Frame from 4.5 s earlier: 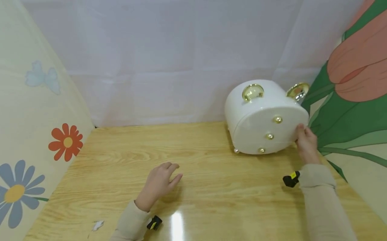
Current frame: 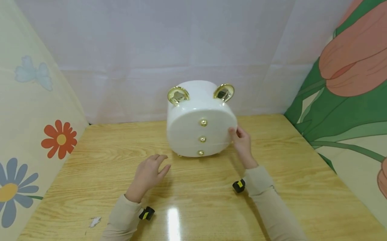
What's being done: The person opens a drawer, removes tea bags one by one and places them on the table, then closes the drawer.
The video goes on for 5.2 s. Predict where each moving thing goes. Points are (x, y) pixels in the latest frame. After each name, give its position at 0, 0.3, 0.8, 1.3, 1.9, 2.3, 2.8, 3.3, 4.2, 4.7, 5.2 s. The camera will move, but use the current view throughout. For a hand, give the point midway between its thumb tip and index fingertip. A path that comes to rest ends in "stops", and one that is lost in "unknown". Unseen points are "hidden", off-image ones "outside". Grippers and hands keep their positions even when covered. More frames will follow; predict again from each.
white drawer with gold knob: hidden (203, 123) (203, 123) (203, 123) (202, 123) (202, 124) (203, 126) (204, 129) (206, 135) (207, 138) (207, 141)

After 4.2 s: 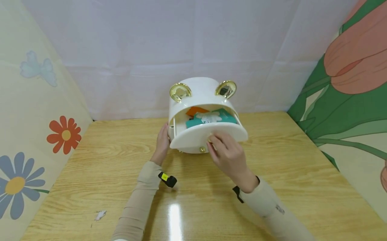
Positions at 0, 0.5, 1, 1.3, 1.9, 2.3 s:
white drawer with gold knob: (208, 132) (209, 135) (209, 138) stops
right hand: (217, 140) (218, 145) (217, 151) (216, 153) (235, 140) (228, 126)

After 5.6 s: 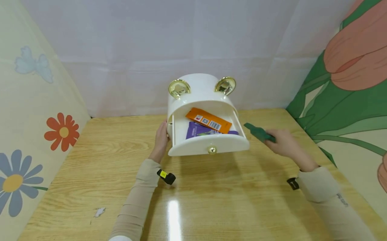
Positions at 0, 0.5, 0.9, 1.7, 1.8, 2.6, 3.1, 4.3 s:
teal tea bag: (260, 133) (259, 148) (258, 152) stops
right hand: (272, 141) (265, 146) (268, 152) (270, 149) (270, 145) (260, 126) (253, 118) (217, 125)

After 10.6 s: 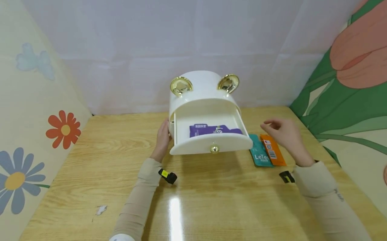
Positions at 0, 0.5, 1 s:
right hand: (271, 125) (242, 122) (223, 127)

